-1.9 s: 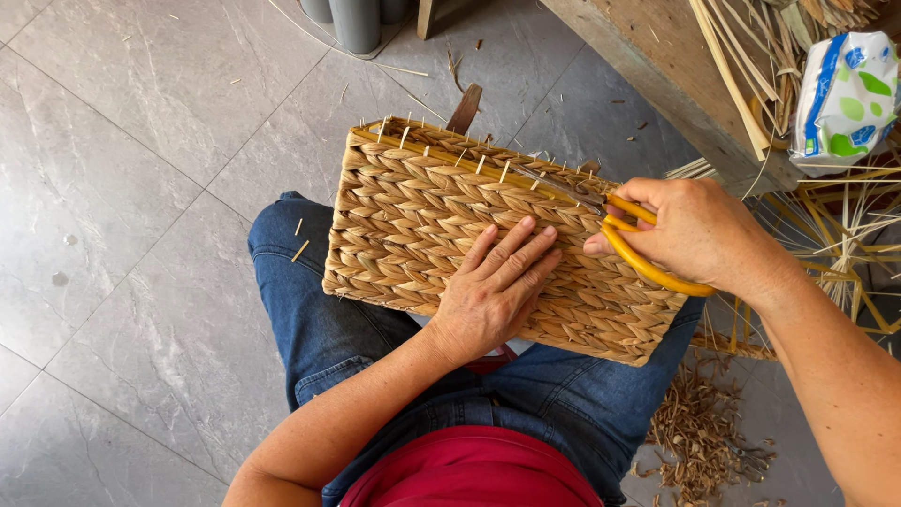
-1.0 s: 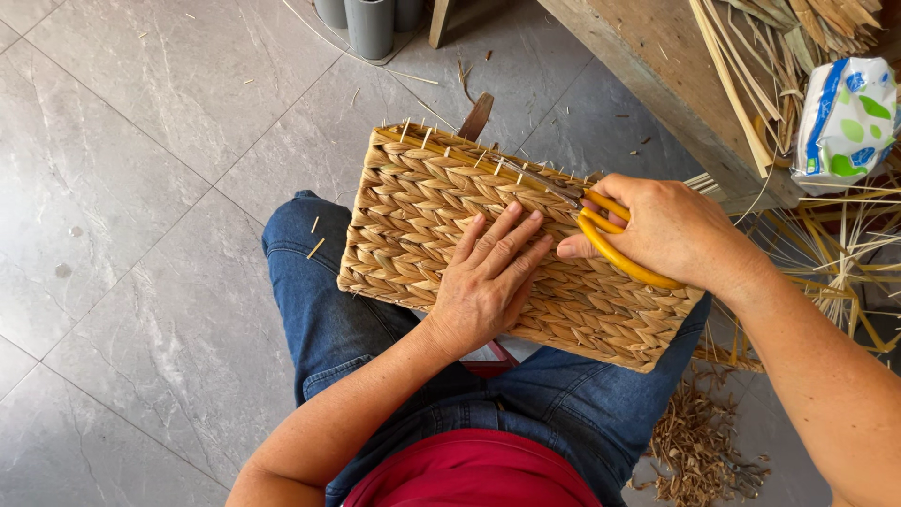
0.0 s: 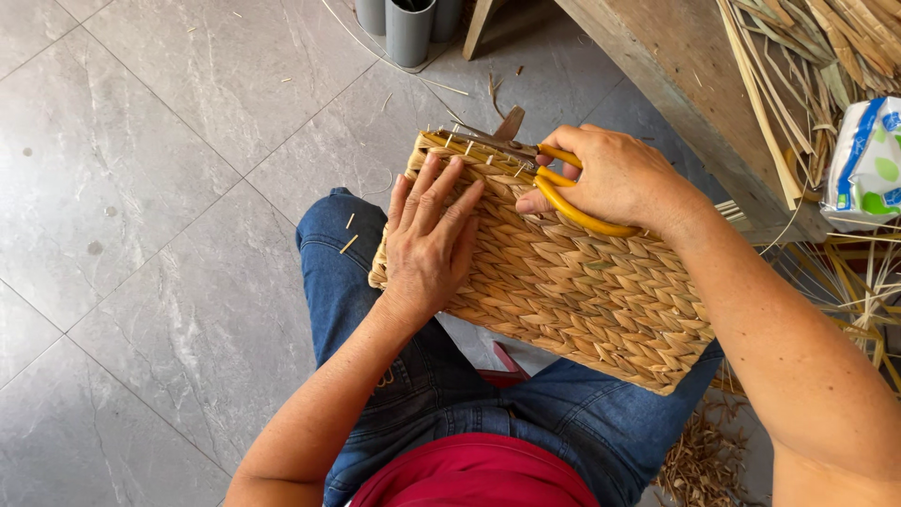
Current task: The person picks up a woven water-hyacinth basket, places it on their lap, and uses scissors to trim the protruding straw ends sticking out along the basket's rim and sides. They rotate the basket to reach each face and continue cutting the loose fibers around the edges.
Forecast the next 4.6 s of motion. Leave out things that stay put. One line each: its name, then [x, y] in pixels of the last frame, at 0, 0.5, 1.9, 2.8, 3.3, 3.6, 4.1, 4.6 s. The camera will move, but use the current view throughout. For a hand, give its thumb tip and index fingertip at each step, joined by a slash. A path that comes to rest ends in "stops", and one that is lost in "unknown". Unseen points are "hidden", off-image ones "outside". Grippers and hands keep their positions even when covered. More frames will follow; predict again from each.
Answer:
woven water-hyacinth basket: [542, 263] [543, 266] [555, 260] [553, 256] [550, 263] [547, 263] [538, 262] [528, 251]
yellow-handled scissors: [541, 166] [533, 171] [501, 263] [497, 252] [506, 269] [500, 273] [475, 255] [508, 269]
left hand: [471, 218]/[480, 180] [476, 220]/[484, 184] [457, 163]/[457, 149] [425, 143]/[447, 130] [433, 163]/[434, 153] [428, 174]/[429, 164] [418, 170]/[417, 160] [423, 146]/[425, 122]
right hand: [515, 213]/[547, 157] [513, 216]/[543, 168] [519, 266]/[515, 234] [503, 257]/[513, 227] [515, 272]/[523, 244] [512, 277]/[517, 247] [488, 272]/[491, 231] [509, 280]/[528, 246]

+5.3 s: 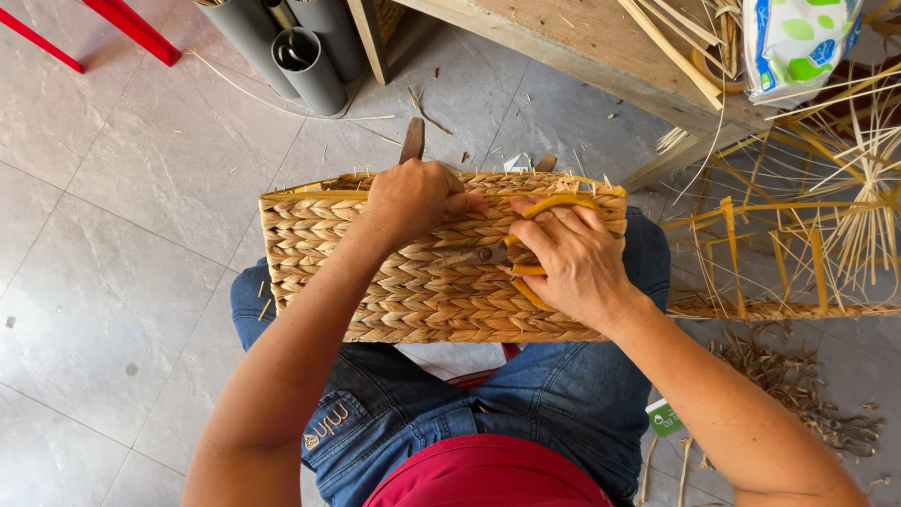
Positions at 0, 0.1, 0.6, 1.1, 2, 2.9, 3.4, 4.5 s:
woven water-hyacinth basket: [443, 261] [443, 260] [443, 256] [433, 255] [431, 255] [426, 254] [426, 246] [468, 215]
yellow-handled scissors: [507, 253] [505, 246] [568, 258] [570, 258] [630, 259] [639, 243] [641, 256] [648, 228]
left hand: [487, 203]/[457, 204] [488, 205]/[455, 207] [493, 194]/[466, 192] [554, 197]/[540, 188] [562, 178]/[536, 197] [537, 213]/[507, 216] [534, 241]/[536, 216] [580, 183]/[577, 177]
right hand: [518, 272]/[519, 231] [506, 268]/[513, 226] [550, 271]/[573, 236] [568, 261]/[579, 230] [594, 245]/[630, 224] [605, 241]/[628, 221] [604, 253]/[639, 215] [636, 232]/[649, 211]

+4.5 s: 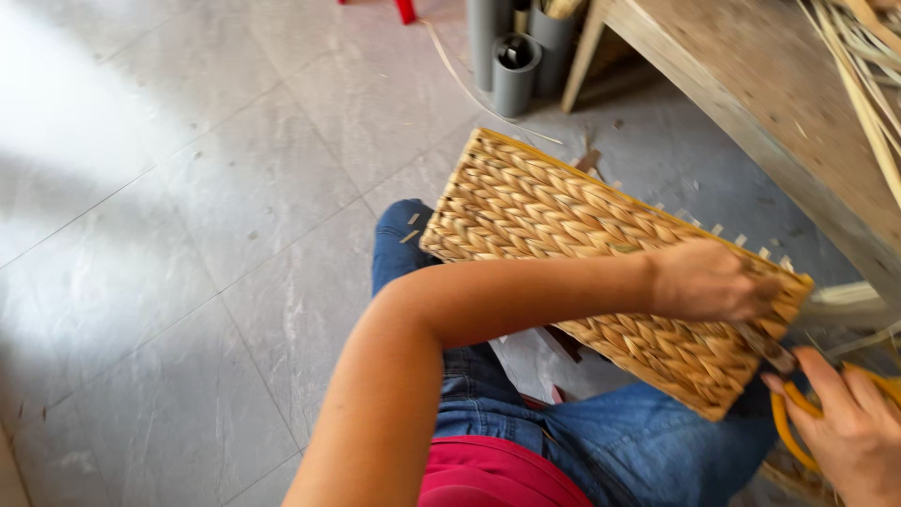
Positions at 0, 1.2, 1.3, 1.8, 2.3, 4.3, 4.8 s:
woven water-hyacinth basket: [605, 268] [630, 265] [644, 262] [634, 294] [646, 297] hidden hidden
yellow-handled scissors: [791, 377] hidden hidden outside outside [695, 447] [715, 441]
left hand: [742, 296]/[741, 288] [650, 272]/[608, 262] [626, 318]/[585, 306] [537, 447]/[541, 408] [426, 209]/[435, 183] unknown
right hand: [774, 374]/[802, 361] [786, 350]/[814, 341] [788, 340]/[819, 330] [854, 450]/outside [842, 471]/outside [672, 447]/[691, 420] [695, 442]/[712, 415]

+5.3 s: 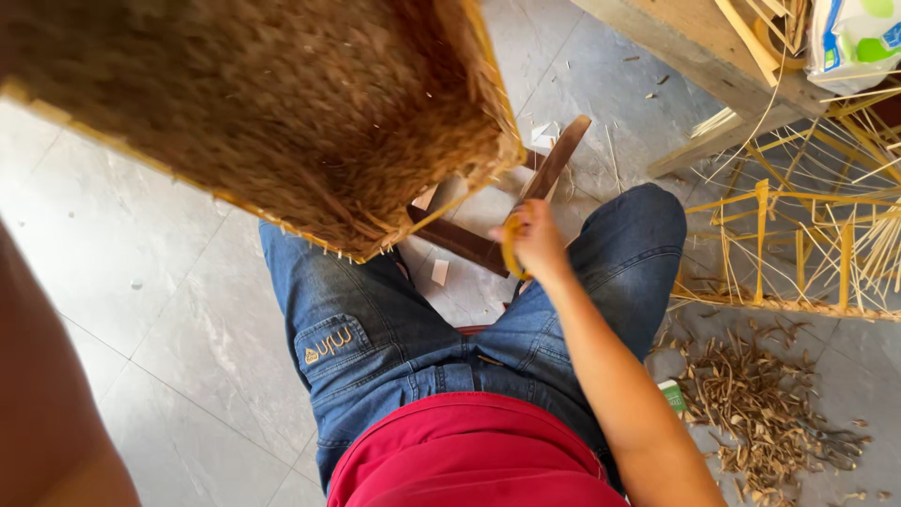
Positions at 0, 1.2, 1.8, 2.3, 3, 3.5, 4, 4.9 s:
woven water-hyacinth basket: [289, 99] [164, 161] [172, 133] [398, 73] [493, 36] [483, 65] [498, 155] outside
yellow-handled scissors: [512, 239] [568, 167] [579, 190] [609, 227] [577, 181] [583, 219] [642, 279] [579, 207]
dark brown wooden stool: [493, 218] [478, 152] [512, 147] [420, 235] stops
red plastic stool: [470, 331] [470, 331] [470, 331] [470, 331] [470, 331] [416, 419] [391, 424] [416, 323]
left hand: [200, 7]/[222, 2] [21, 233]/[14, 205] outside outside [486, 259]/[480, 252] [415, 426]/[388, 427] [437, 441]/[414, 440] [393, 252]/[403, 250]
right hand: [489, 230]/[519, 202] [547, 166]/[559, 147] [563, 158]/[578, 156] [588, 222]/[598, 212] [553, 177]/[573, 175] [558, 209]/[580, 204] [632, 271]/[619, 261] [553, 201]/[578, 191]

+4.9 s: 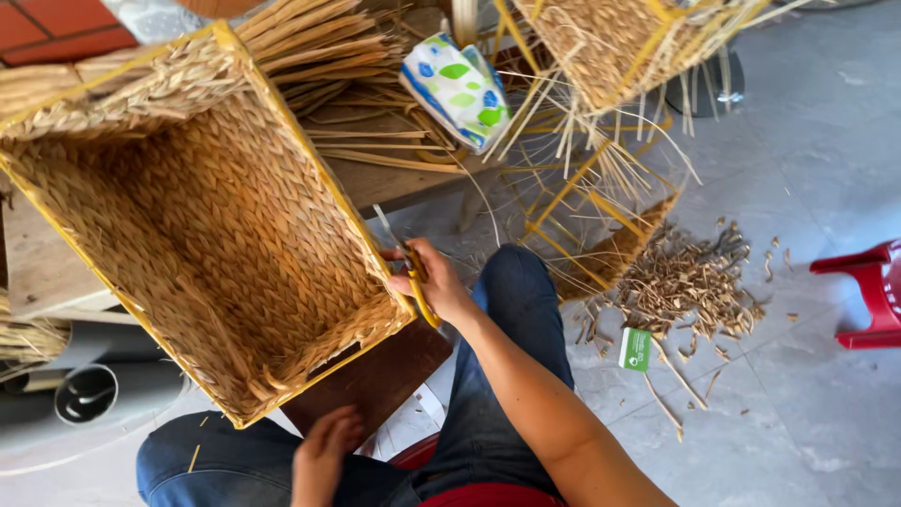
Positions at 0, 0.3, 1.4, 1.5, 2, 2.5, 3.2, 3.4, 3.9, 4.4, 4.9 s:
woven water-hyacinth basket: [211, 225] [217, 212] [320, 257] [319, 259] [304, 275] [332, 256] [333, 258] [332, 256] [328, 260] [243, 323] [317, 270]
yellow-handled scissors: [411, 268] [426, 268] [447, 338] [417, 354] [398, 379] [388, 383] [387, 373] [374, 378] [359, 381] [390, 361] [394, 370]
loose straw end: hidden hidden [249, 317] [253, 321] [229, 328] [264, 307] [257, 301] [237, 310] [160, 345] [5, 416] hidden
left hand: [345, 421]/[350, 410] [217, 398]/[189, 386] [249, 373]/[226, 355] [254, 379]/[230, 360] [232, 387]/[219, 357] [304, 361]/[302, 365] [297, 363]/[294, 357] [296, 362]/[293, 352] [301, 358]/[292, 363] [13, 405]/[14, 389] [336, 333]/[329, 326]
right hand: [393, 282]/[400, 260] [413, 277]/[421, 264] [420, 347]/[424, 300] [405, 379]/[402, 328] [411, 399]/[387, 355] [402, 397]/[374, 360] [401, 411]/[378, 348] [385, 416]/[365, 353] [362, 413]/[352, 360] [398, 402]/[382, 340] [408, 403]/[386, 348]

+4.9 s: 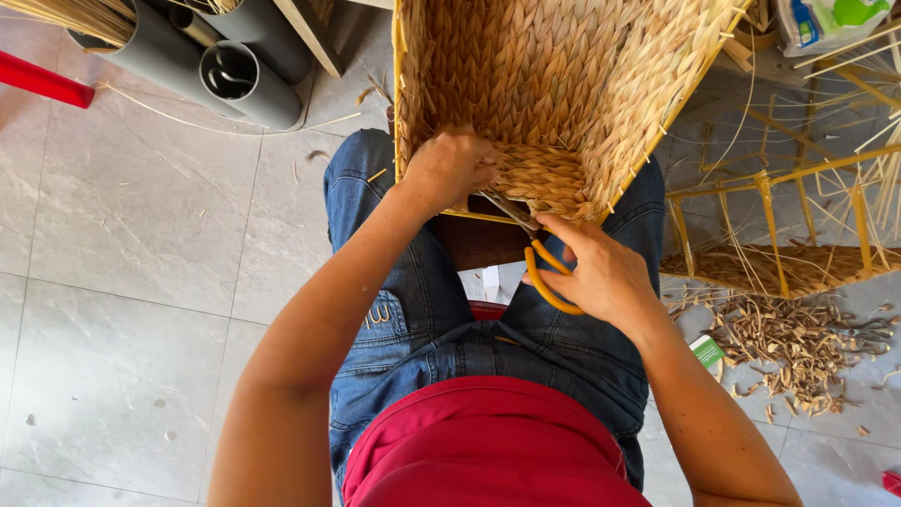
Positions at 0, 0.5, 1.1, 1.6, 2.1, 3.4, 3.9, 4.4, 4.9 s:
woven water-hyacinth basket: [535, 92] [534, 99] [529, 98] [529, 99] [528, 99] [530, 100] [537, 106] [541, 110] [526, 114]
yellow-handled scissors: [536, 242] [517, 238] [518, 236] [531, 235] [517, 230] [520, 229] [564, 211] [580, 209] [507, 245]
left hand: [494, 171]/[491, 160] [481, 175]/[477, 172] [479, 165]/[470, 166] [458, 162]/[460, 154] [453, 178]/[456, 171] [385, 156]/[379, 148] [414, 184]/[394, 135] [409, 168]/[401, 130] [465, 167]/[470, 163]
right hand: [530, 279]/[540, 216] [524, 268]/[523, 211] [523, 257]/[519, 210] [523, 270]/[534, 210] [513, 257]/[520, 200] [514, 248]/[521, 201] [544, 225]/[572, 188] [561, 229]/[582, 186] [509, 280]/[515, 221]

